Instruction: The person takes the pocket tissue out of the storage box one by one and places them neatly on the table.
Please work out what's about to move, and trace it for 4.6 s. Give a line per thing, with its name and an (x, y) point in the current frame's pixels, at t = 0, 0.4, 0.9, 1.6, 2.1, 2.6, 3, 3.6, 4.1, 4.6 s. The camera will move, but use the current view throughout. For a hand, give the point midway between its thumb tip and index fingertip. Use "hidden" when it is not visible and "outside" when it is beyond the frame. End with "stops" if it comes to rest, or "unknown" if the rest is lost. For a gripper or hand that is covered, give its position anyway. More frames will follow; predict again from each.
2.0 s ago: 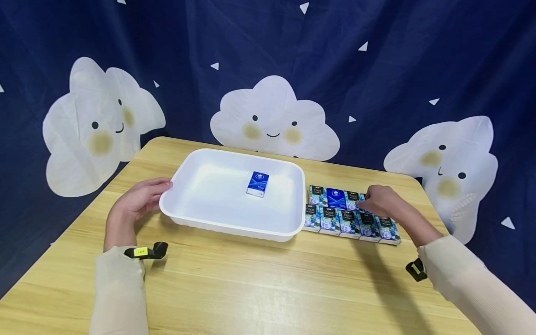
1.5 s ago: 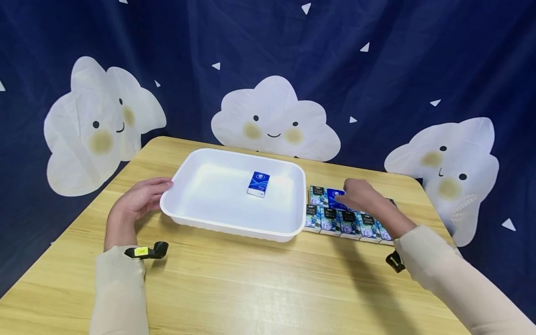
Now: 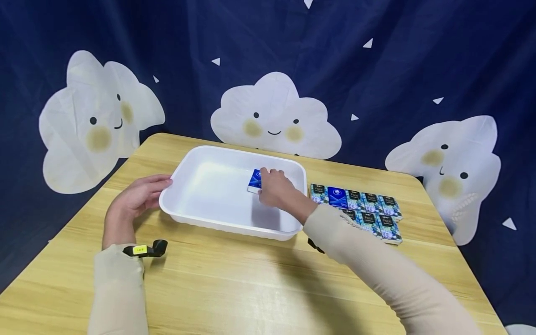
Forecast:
dark blue pocket tissue pack: (256, 181) (256, 181) (256, 181) (260, 181) hidden hidden hidden (260, 192) stops
right hand: (258, 181) (249, 178) (238, 183) (244, 189) (253, 197) (258, 198) stops

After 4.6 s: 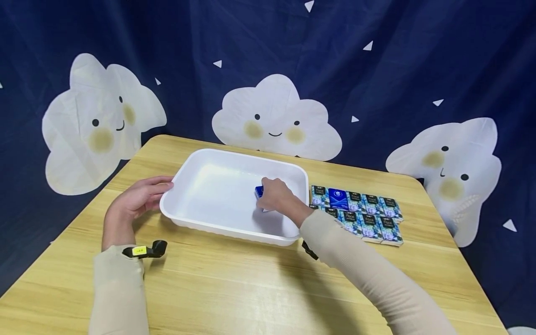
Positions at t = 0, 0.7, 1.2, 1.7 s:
dark blue pocket tissue pack: (262, 195) (271, 183) (298, 167) (328, 169)
right hand: (260, 195) (268, 184) (296, 165) (327, 167)

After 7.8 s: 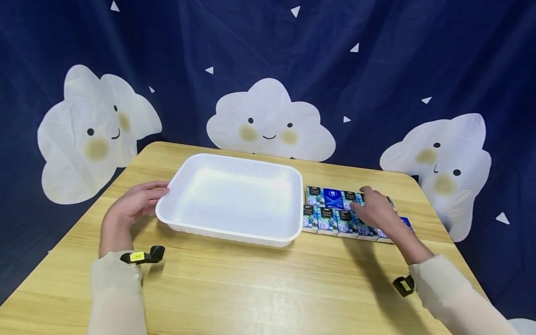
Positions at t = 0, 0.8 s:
right hand: (357, 196) (321, 187)

